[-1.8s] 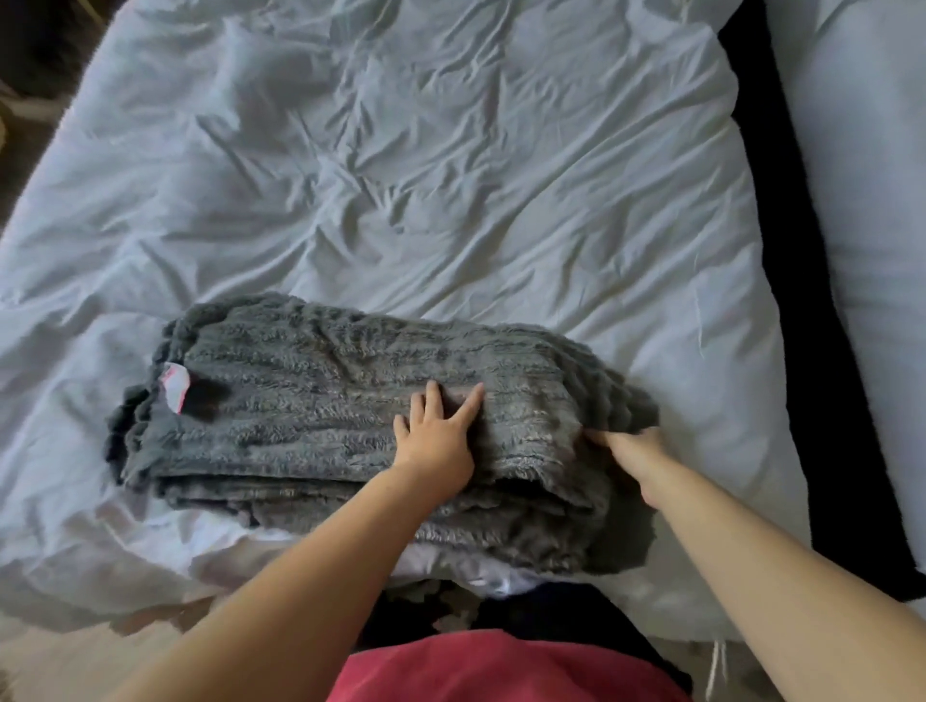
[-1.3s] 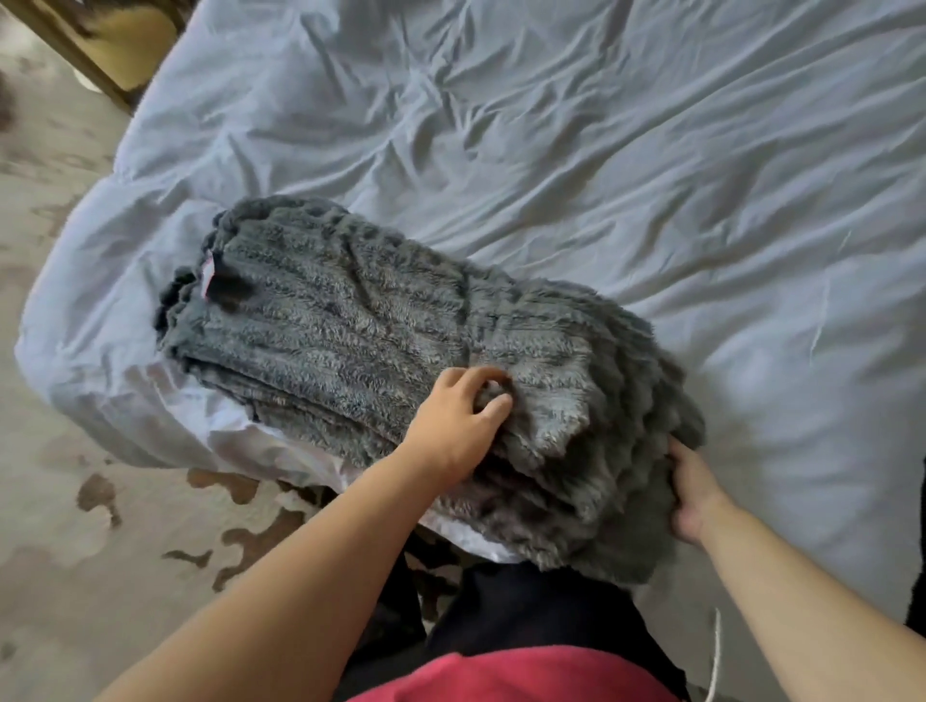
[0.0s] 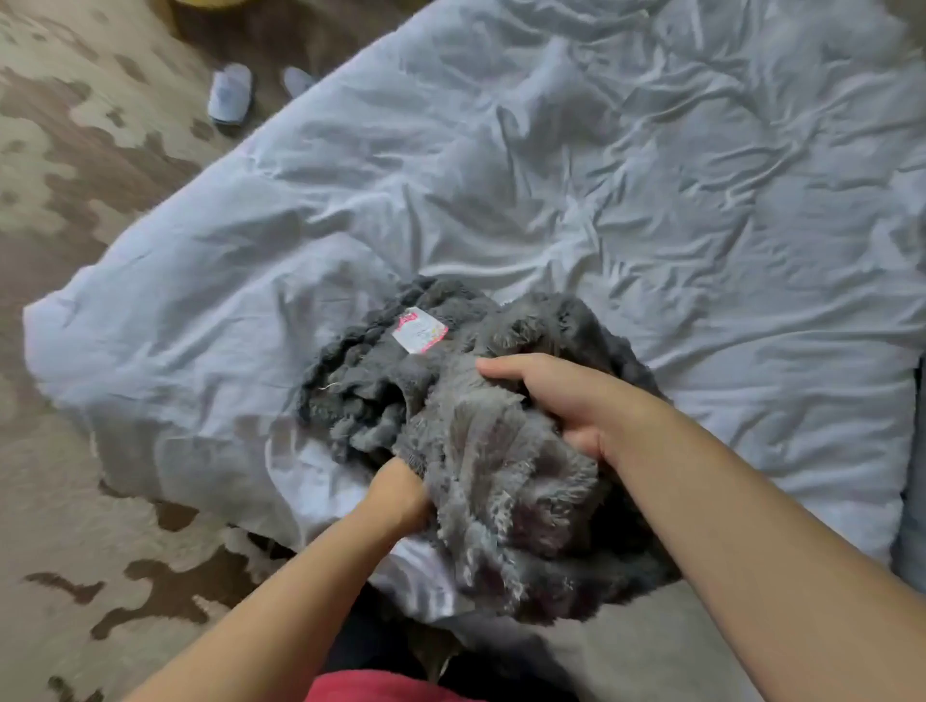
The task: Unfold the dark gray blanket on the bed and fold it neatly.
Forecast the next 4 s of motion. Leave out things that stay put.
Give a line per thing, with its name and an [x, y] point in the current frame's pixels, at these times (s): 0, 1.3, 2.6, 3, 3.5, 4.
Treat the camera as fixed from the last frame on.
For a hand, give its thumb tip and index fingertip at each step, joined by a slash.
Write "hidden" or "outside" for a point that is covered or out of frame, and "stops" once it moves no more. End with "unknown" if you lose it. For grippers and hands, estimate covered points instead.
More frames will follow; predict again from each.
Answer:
dark gray ribbed blanket: [492, 441] [499, 432] [451, 403] [441, 389] [427, 395] [421, 382]
left hand: [431, 475]/[435, 473] [499, 440]/[481, 431] [434, 270]/[426, 288] [350, 267]/[341, 281] [488, 308]/[450, 258] [330, 182]/[335, 210]
right hand: [470, 375]/[456, 414] [588, 356]/[577, 344] [549, 394]/[540, 404] [564, 347]/[537, 351] [507, 370]/[504, 344] [526, 426]/[525, 421]

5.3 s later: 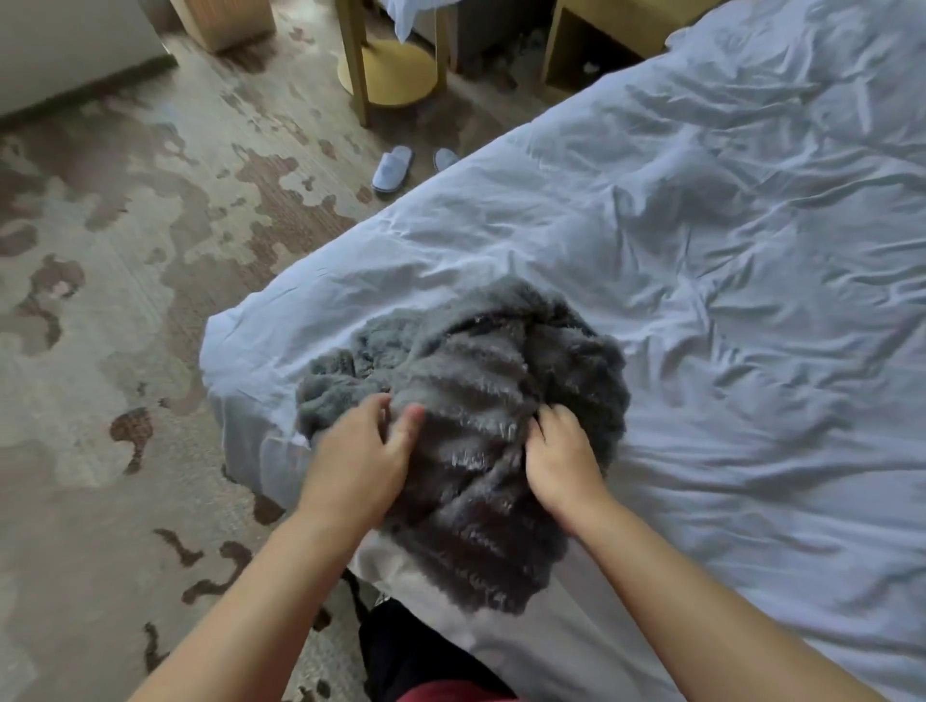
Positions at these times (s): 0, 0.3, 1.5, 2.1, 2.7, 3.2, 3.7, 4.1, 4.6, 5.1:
dark gray ribbed blanket: [470, 434] [473, 434] [458, 408] [446, 413] [449, 380] [439, 408] [423, 414] [447, 405] [456, 394] [429, 397]
left hand: [423, 406]/[396, 394] [403, 425]/[398, 413] [382, 372]/[388, 370] [444, 316]/[440, 291] [437, 340]/[428, 324] [440, 317]/[433, 301] [414, 341]/[424, 307] [416, 356]/[424, 319] [418, 361]/[423, 325] [425, 342]/[433, 314]
right hand: [527, 416]/[523, 403] [533, 491]/[577, 486] [466, 428]/[500, 395] [504, 347]/[525, 323] [485, 356]/[502, 354] [498, 348]/[515, 333] [450, 424]/[510, 420] [455, 424]/[497, 426] [453, 420]/[493, 419] [460, 423]/[499, 430]

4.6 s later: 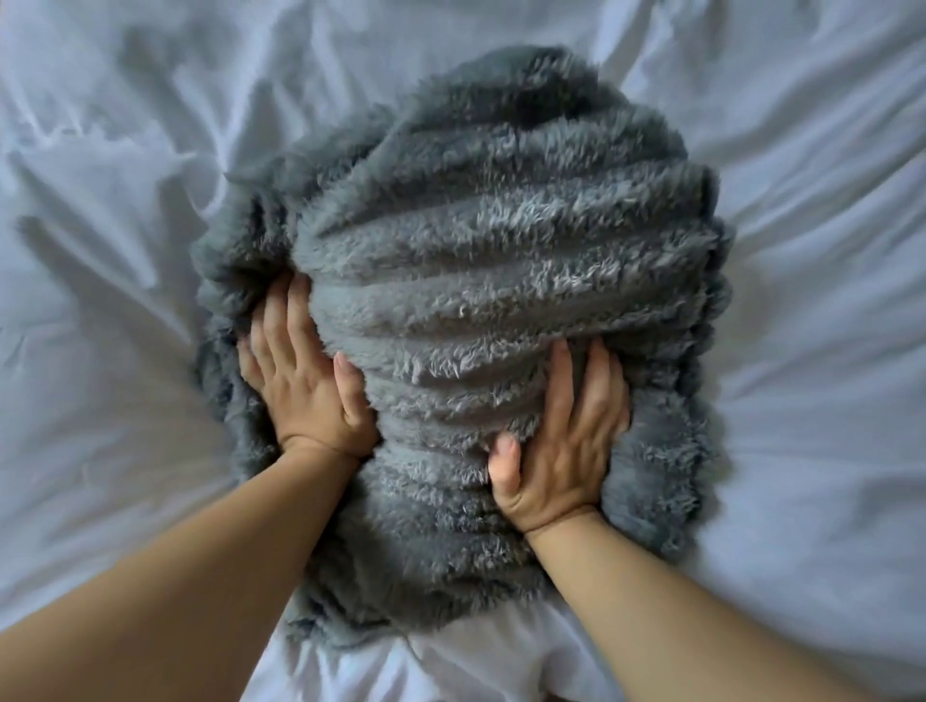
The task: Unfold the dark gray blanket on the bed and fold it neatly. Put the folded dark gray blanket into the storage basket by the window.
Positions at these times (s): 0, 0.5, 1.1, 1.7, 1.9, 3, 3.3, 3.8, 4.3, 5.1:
dark gray ribbed blanket: [463, 347] [449, 416] [483, 416] [461, 335] [454, 316] [500, 424] [579, 496] hidden hidden hidden
left hand: [345, 348]/[290, 277] [332, 312]/[288, 234] [355, 205]/[271, 133] [369, 248]/[312, 202] [376, 253]/[321, 208] [315, 379]/[355, 424] [269, 482]/[398, 436] unknown
right hand: [514, 403]/[558, 334] [572, 419]/[619, 352] [548, 157]/[584, 114] [521, 199]/[550, 190] [509, 204]/[541, 199] [662, 352]/[609, 390] [763, 319]/[839, 392] unknown

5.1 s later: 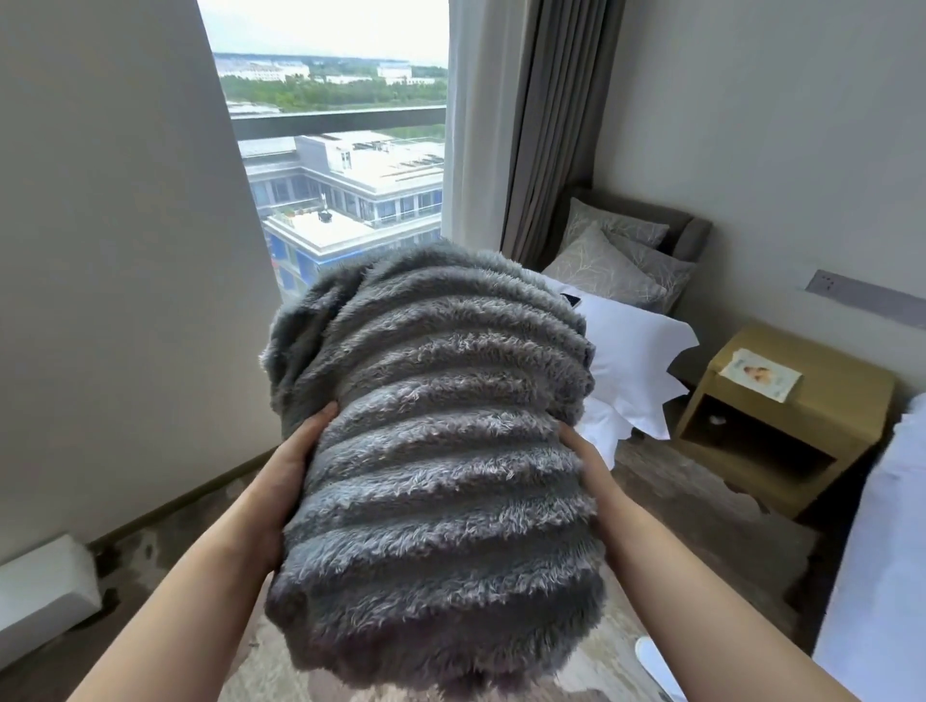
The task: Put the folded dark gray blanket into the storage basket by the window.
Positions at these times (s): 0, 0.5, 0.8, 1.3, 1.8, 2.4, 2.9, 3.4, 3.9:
dark gray ribbed blanket: [434, 460] [399, 323] [403, 298] [392, 259] [370, 266] [378, 305] [360, 323] [368, 341] [371, 364]
left hand: [346, 409]/[379, 418] [345, 281]/[364, 294] [360, 262]/[376, 275] [359, 234]/[371, 252] [340, 238]/[348, 258] [351, 295]/[354, 307] unknown
right hand: [543, 424]/[525, 431] [470, 304]/[455, 308] [462, 286]/[450, 287] [430, 250]/[419, 246] [404, 256]/[401, 263] [403, 297]/[401, 300] [383, 311]/[379, 316] unknown

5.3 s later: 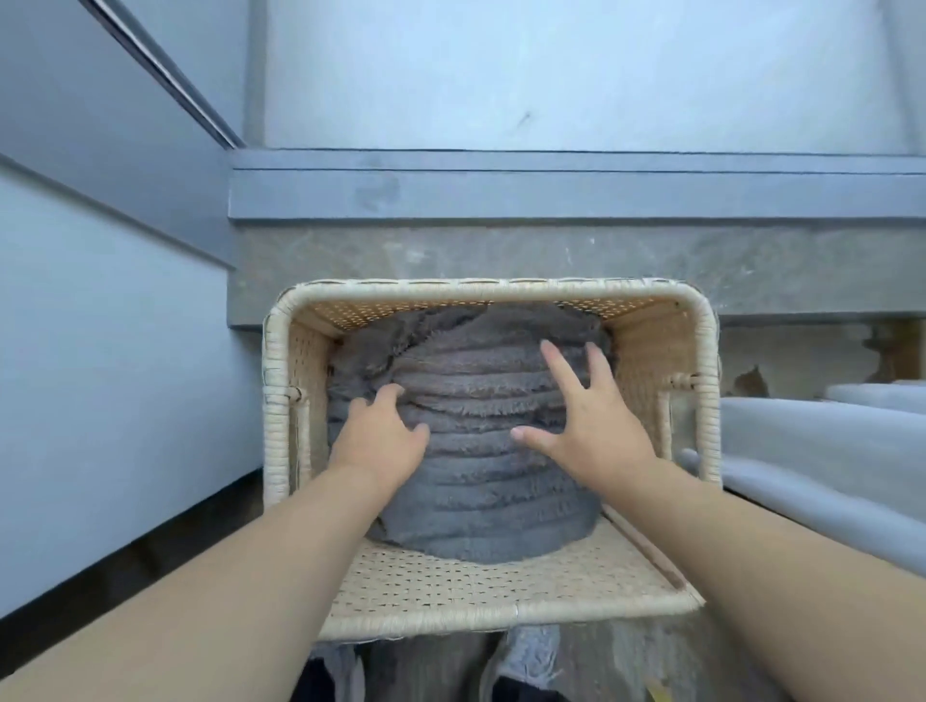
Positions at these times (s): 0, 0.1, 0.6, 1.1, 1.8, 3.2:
dark gray ribbed blanket: [470, 431] [470, 431] [487, 445] [472, 431] [470, 415] [469, 419]
left hand: [424, 414]/[398, 379] [445, 368]/[400, 352] [437, 327]/[434, 363] [429, 324]/[432, 352] [391, 391]/[420, 436] [461, 380]/[438, 356]
right hand: [508, 428]/[541, 337] [503, 406]/[531, 318] [463, 360]/[511, 352] [454, 337]/[494, 338] [530, 394]/[538, 434] [498, 368]/[510, 340]

